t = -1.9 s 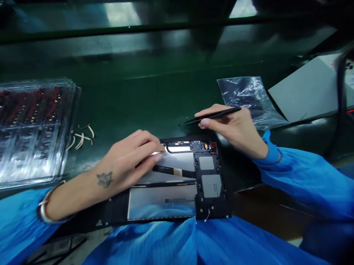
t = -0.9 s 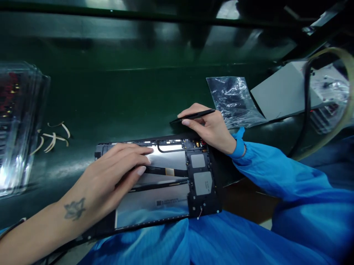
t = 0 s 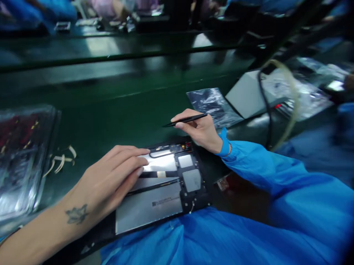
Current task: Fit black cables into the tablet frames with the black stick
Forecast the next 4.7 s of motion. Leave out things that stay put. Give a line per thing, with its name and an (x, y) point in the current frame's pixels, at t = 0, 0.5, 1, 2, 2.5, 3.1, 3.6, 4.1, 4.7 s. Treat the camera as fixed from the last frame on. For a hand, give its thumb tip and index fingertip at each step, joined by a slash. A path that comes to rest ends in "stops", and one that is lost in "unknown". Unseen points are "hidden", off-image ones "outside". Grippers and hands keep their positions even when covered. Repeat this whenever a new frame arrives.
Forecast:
black stick tool: (185, 120) outside outside outside (215, 118) (162, 123) (162, 134) stops
left hand: (140, 172)/(152, 165) outside outside outside/(332, 182) (115, 162)/(108, 196) (156, 174)/(143, 195) (161, 196)/(144, 209) (161, 196)/(144, 208) (164, 195)/(147, 206)
right hand: (176, 127)/(173, 125) outside outside outside (217, 116)/(200, 118) (155, 125)/(153, 127) (152, 141)/(151, 144) (153, 141)/(152, 143) (155, 139)/(153, 141)

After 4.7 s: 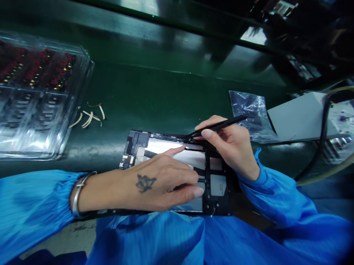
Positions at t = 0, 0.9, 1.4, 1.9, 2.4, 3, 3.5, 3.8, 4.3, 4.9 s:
black stick tool: (217, 126) (218, 141) (255, 123) (234, 177) (344, 177) (274, 145) (268, 145) (303, 147) (282, 147) (262, 146)
open tablet frame: (176, 174) (176, 174) (172, 172) (173, 140) (335, 56) (218, 118) (215, 120) (238, 101) (222, 106) (209, 119)
left hand: (202, 192)/(178, 196) (171, 140)/(182, 136) (181, 139)/(182, 140) (185, 110)/(171, 113) (218, 71)/(192, 104) (183, 108)/(175, 124) (180, 109)/(175, 122) (181, 95)/(179, 116) (176, 110)/(170, 113) (169, 118)/(166, 118)
right hand: (202, 129)/(197, 130) (199, 145)/(194, 142) (236, 122)/(226, 121) (213, 185)/(210, 179) (276, 143)/(299, 138) (249, 132)/(245, 115) (242, 132)/(237, 122) (273, 125)/(274, 109) (253, 130)/(253, 113) (239, 131)/(235, 120)

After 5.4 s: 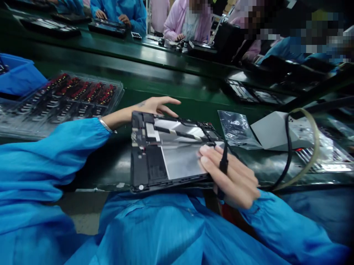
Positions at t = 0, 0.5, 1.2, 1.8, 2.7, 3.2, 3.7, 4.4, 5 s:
black stick tool: (224, 168) (223, 166) (265, 144) (252, 144) (248, 146) (247, 157) (240, 160) stops
open tablet frame: (177, 151) (182, 153) (231, 110) (214, 124) (210, 128) (212, 130) (209, 133) (207, 135) (205, 137)
left hand: (170, 120)/(178, 103) (165, 112)/(172, 110) (195, 113)/(194, 111) (192, 117)/(188, 116) (190, 119)/(186, 118) (186, 124)/(186, 123) stops
right hand: (206, 172)/(203, 160) (213, 169)/(206, 162) (248, 129)/(251, 120) (235, 132)/(233, 122) (230, 135)/(230, 123) (230, 145)/(234, 131) (225, 149)/(230, 134) (225, 148)/(229, 134) (226, 146)/(224, 134)

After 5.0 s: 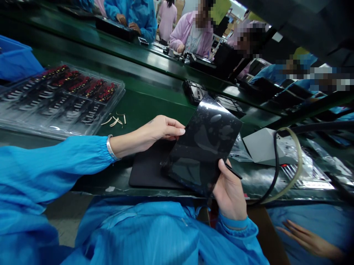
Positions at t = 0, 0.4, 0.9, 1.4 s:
black stick tool: (233, 171) (234, 172) (234, 172) (265, 168)
open tablet frame: (202, 146) (203, 145) (203, 145) (209, 95)
right hand: (221, 157)/(220, 145) (221, 159)/(223, 146) (220, 160)/(222, 145) (234, 162)/(241, 147)

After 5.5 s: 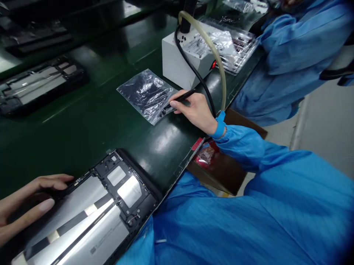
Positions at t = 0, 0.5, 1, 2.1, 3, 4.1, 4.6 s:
black stick tool: (180, 99) (178, 101) (243, 100) (321, 103) (47, 188) (52, 185) (52, 186)
right hand: (169, 104)/(168, 103) (166, 107)/(166, 105) (245, 95)/(226, 100) outside/(319, 95) (33, 208)/(56, 196) (43, 203)/(58, 194) (37, 206)/(60, 195)

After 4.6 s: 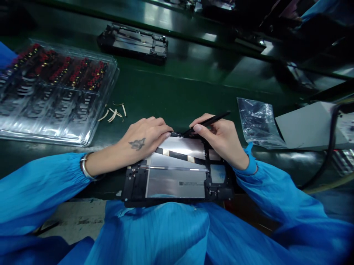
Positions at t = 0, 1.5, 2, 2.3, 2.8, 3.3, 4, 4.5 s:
black stick tool: (206, 123) hidden hidden hidden (207, 118) (211, 120) (208, 113) (189, 138)
thin black cable with backing strip: hidden hidden hidden (32, 60) (174, 104) (164, 105) (166, 126) (167, 137)
left hand: (169, 133)/(170, 132) (134, 100)/(138, 100) (45, 65)/(45, 61) (23, 59)/(28, 56) (184, 150)/(191, 144) (191, 158)/(192, 151) (152, 156)/(148, 153) (160, 132)/(161, 136)

